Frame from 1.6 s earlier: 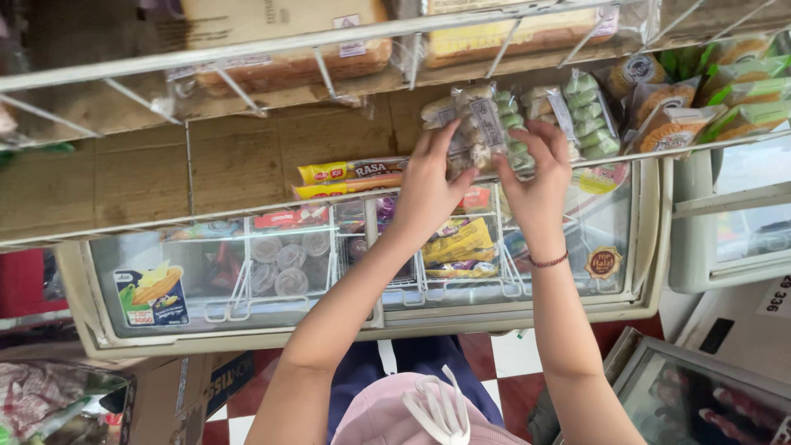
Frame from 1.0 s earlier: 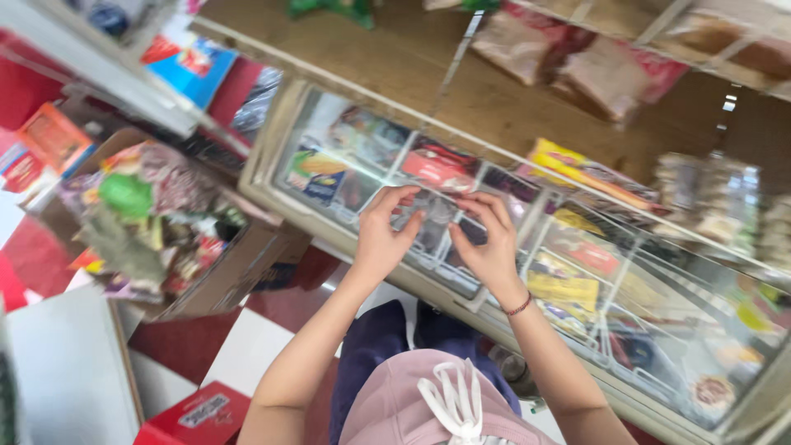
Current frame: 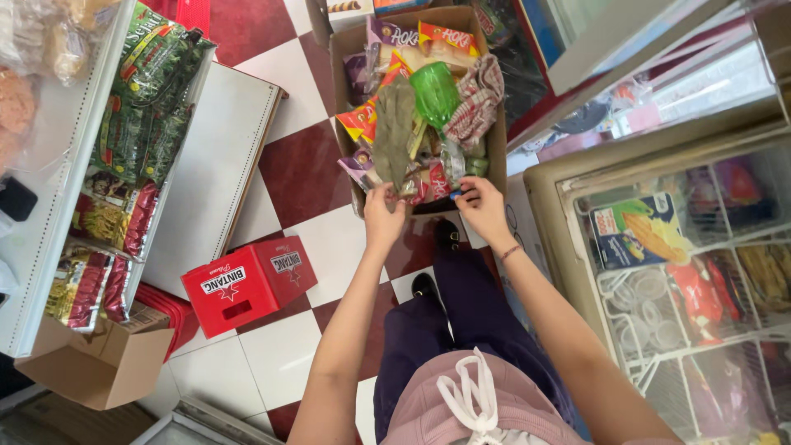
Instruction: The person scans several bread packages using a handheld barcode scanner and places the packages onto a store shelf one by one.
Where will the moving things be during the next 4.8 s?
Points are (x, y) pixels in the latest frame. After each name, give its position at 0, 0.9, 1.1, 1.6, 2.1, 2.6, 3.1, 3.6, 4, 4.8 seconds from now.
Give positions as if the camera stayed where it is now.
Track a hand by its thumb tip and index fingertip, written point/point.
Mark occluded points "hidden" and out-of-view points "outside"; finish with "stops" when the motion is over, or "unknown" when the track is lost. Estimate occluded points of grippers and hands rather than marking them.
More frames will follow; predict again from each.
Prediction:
green spray bottle: (435, 96) (430, 89) (427, 73) (394, 63) (372, 70) (376, 98) (404, 101) stops
olive green cloth: (393, 130) (393, 130) (388, 124) (431, 174) (431, 174) (431, 174) (431, 174) (431, 174) (431, 174) (556, 209)
purple Aoka bread package: (362, 171) (362, 171) (362, 171) (418, 200) (466, 168) (502, 136) (477, 127) (496, 156) (540, 194) (564, 164)
left hand: (402, 202)/(393, 186) (450, 139)/(453, 130) (445, 132)/(456, 107) (406, 68)/(389, 54) (357, 60)/(338, 51) (378, 67)/(362, 54) (460, 127)/(470, 125) (470, 148)/(487, 120) (489, 223)/(509, 180) (527, 232)/(554, 194)
right hand: (460, 197)/(462, 181) (414, 182)/(419, 171) (420, 182)/(420, 176) (447, 174)/(443, 170) (502, 171)/(502, 164) (548, 155)/(550, 145) (480, 158)/(484, 138) (521, 201)/(534, 191) (566, 204)/(564, 192) (577, 224)/(576, 204)

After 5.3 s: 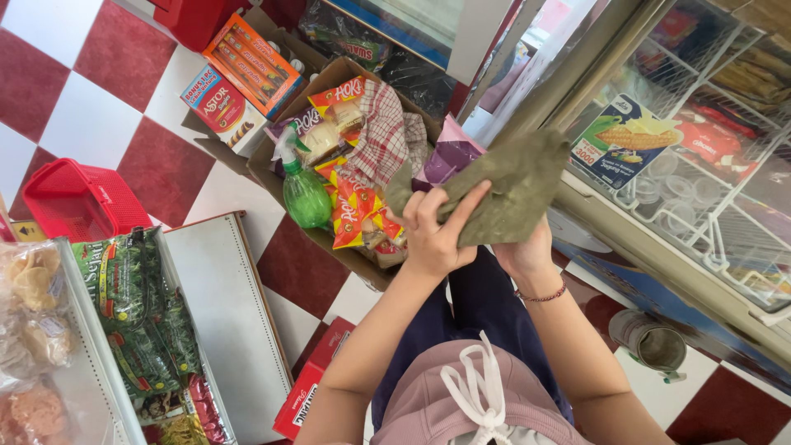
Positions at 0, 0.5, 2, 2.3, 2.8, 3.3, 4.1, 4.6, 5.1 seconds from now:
olive green cloth: (507, 188) (444, 133) (500, 190) (424, 119) (398, 133) (315, 223) (322, 232) stops
red and white checked cloth: (383, 136) (383, 136) (383, 136) (383, 136) (383, 136) (383, 136) (412, 150) (368, 128) (363, 190)
purple Aoka bread package: (450, 155) (479, 164) (451, 141) (478, 201) (464, 205) (463, 192) (450, 218) (433, 184) (432, 155)
left hand: (476, 237)/(483, 190) (476, 173)/(448, 118) (518, 250)/(514, 196) (446, 162)/(426, 126) (410, 168)/(398, 151) (374, 193)/(333, 167) (451, 191)/(432, 146) (400, 167)/(385, 142) (373, 193)/(353, 177)
right hand: (527, 190)/(503, 168) (511, 166)/(480, 146) (506, 171)/(476, 133) (498, 179)/(473, 157) (506, 181)/(476, 172) (499, 161)/(476, 158) (463, 163)/(438, 154) (450, 142)/(424, 139) (478, 118)/(440, 114)

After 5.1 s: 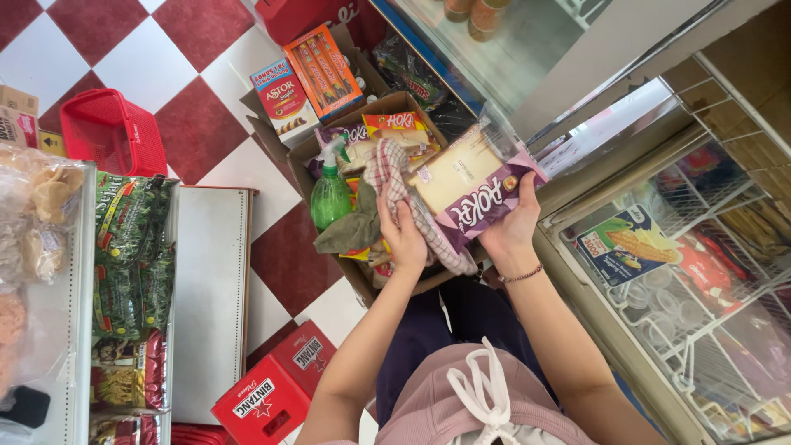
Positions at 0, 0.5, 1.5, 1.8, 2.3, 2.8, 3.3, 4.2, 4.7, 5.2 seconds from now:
red and white checked cloth: (402, 198) (460, 194) (460, 186) (488, 176) (418, 152) (407, 171) stops
purple Aoka bread package: (476, 188) (505, 177) (479, 230) (459, 164) (463, 224) (520, 201) (507, 230) (519, 243) (568, 246) (650, 296)
black handheld barcode scanner: hidden hidden hidden hidden hidden hidden hidden (454, 248) (479, 214) (576, 290)
left hand: (412, 203)/(398, 183) (464, 239)/(458, 205) (444, 181)/(451, 161) (491, 223)/(493, 192) (431, 168)/(429, 149) (476, 199)/(470, 175) (465, 197)/(473, 182) (455, 254)/(447, 237) (483, 243)/(476, 233) (554, 326)/(548, 314)
right hand: (528, 170)/(495, 155) (514, 174)/(490, 166) (498, 209)/(483, 187) (510, 189)/(487, 173) (507, 200)/(480, 192) (591, 213)/(540, 179) (519, 242)/(524, 216) (526, 255)/(535, 242) (571, 261)/(587, 249) (645, 313)/(663, 302)

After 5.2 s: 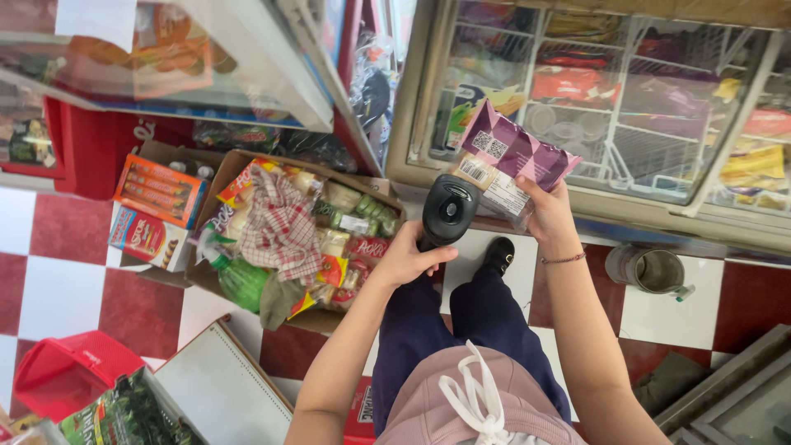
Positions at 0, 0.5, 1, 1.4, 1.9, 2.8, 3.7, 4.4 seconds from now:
purple Aoka bread package: (510, 161) (620, 130) (704, 106) (729, 69) outside outside outside outside
black handheld barcode scanner: (449, 210) (577, 181) (606, 128) (664, 101) outside outside outside outside
left hand: (456, 253)/(449, 246) (563, 229)/(562, 150) (615, 187)/(627, 120) (637, 169)/(667, 98) (710, 54)/outside outside outside outside
right hand: (518, 178)/(524, 156) (635, 153)/(615, 134) (740, 131)/(776, 79) (767, 88)/(763, 57) outside outside outside unknown

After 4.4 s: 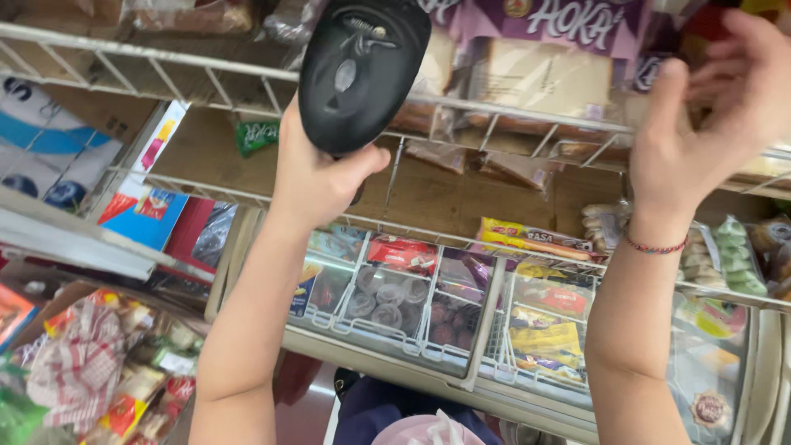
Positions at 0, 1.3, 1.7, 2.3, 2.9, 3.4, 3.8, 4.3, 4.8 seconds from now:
black handheld barcode scanner: (361, 68) (121, 422) (128, 423) (63, 427) (106, 366) (199, 335) (293, 326) (425, 337) (399, 290)
red and yellow Aoka bread package: (124, 408) (124, 408) (124, 408) (125, 396) (208, 291) (286, 285) (363, 287) (426, 265) (469, 271)
left hand: (381, 156)/(368, 88) (140, 424)/(140, 421) (145, 422)/(148, 419) (87, 432)/(86, 419) (113, 384)/(112, 375) (200, 361)/(201, 348) (299, 353)/(296, 339) (430, 380)/(440, 308) (403, 334)/(417, 291)
right hand: (659, 89)/(712, 40) (152, 404)/(135, 400) (162, 410)/(139, 391) (131, 392)/(119, 377) (231, 282)/(226, 283) (311, 283)/(305, 281) (385, 296)/(381, 289) (459, 306)/(436, 276) (498, 279)/(550, 249)

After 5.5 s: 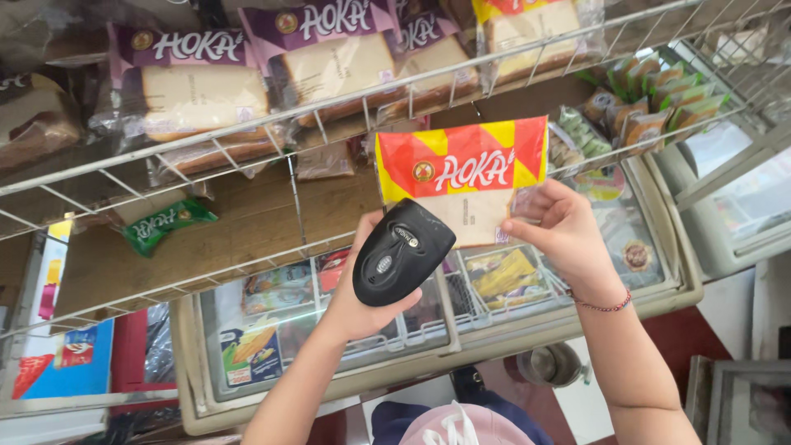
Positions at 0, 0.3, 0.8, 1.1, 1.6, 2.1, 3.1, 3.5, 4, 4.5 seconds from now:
black handheld barcode scanner: (402, 253) (516, 131) outside outside (583, 13) (576, 4) (262, 434) outside outside outside
red and yellow Aoka bread package: (462, 179) (641, 19) outside outside outside outside hidden hidden hidden hidden
left hand: (418, 292)/(395, 213) (532, 178)/(502, 80) (602, 43)/outside (599, 38)/outside (584, 61)/(578, 25) (582, 57)/(578, 8) (294, 436)/(287, 436) outside outside outside
right hand: (505, 229)/(504, 189) (616, 93)/(642, 32) outside outside (631, 13)/outside (640, 14)/outside (305, 370)/(291, 359) outside outside outside

